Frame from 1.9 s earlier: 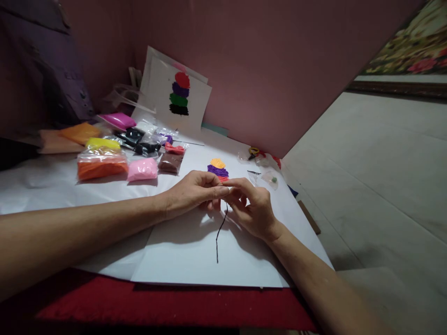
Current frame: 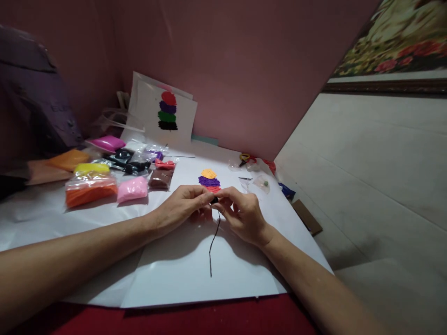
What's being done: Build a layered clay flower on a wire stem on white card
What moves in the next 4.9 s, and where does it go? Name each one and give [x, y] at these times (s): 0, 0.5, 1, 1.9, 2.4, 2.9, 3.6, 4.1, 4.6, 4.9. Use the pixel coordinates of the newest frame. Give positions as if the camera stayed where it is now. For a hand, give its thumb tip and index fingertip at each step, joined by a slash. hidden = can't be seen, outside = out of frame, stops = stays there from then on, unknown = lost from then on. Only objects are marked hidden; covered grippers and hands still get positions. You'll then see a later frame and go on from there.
small dark green clay piece: [214, 200] [223, 190] [222, 188] [215, 197] [214, 198] [215, 200] [212, 200] [211, 201] [214, 200] [215, 198]
left hand: [218, 192]/[212, 207] [212, 219]/[211, 229] [204, 198]/[205, 202] [214, 198]/[214, 205] [213, 197]/[211, 208] [214, 197]/[208, 206] [212, 200]/[217, 198] [212, 201]/[212, 205] [213, 199]/[214, 199] [217, 199]/[215, 209]
right hand: [215, 203]/[214, 198] [224, 192]/[222, 190] [222, 191]/[222, 189] [219, 201]/[213, 196] [218, 202]/[210, 195] [219, 203]/[214, 203] [222, 201]/[213, 198] [214, 206]/[211, 199] [223, 203]/[213, 199] [221, 199]/[212, 197]

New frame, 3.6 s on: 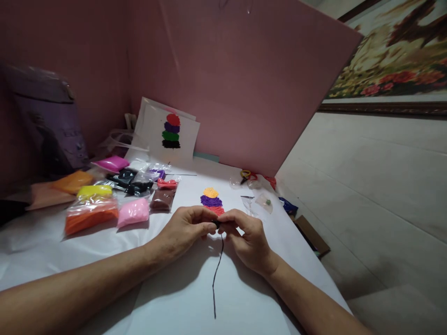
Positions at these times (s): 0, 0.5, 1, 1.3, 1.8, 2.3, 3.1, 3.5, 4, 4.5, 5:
left hand: [217, 226]/[221, 222] [216, 226]/[216, 230] [218, 224]/[218, 223] [221, 224]/[220, 234] [221, 225]/[215, 235] [217, 224]/[219, 226] [218, 225]/[215, 227] [217, 226]/[219, 231] [219, 227]/[219, 228] [218, 227]/[217, 231] [215, 226]/[220, 223]
right hand: [226, 225]/[218, 223] [218, 231]/[215, 225] [228, 228]/[218, 225] [226, 224]/[217, 222] [220, 226]/[214, 222] [224, 220]/[221, 221] [221, 228]/[214, 225] [217, 230]/[214, 223] [222, 227]/[216, 223] [220, 226]/[217, 227] [223, 220]/[220, 224]

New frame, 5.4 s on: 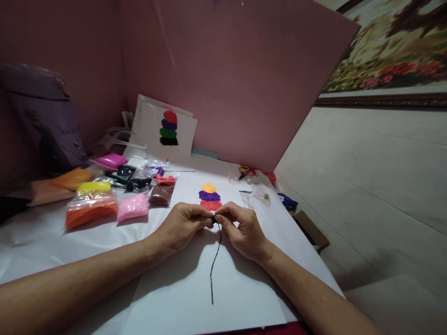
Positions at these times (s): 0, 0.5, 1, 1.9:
left hand: [214, 220]/[216, 222] [213, 224]/[219, 221] [219, 238]/[207, 246] [214, 221]/[215, 225]
right hand: [218, 216]/[216, 220] [220, 219]/[214, 218] [215, 231]/[224, 240] [216, 220]/[216, 221]

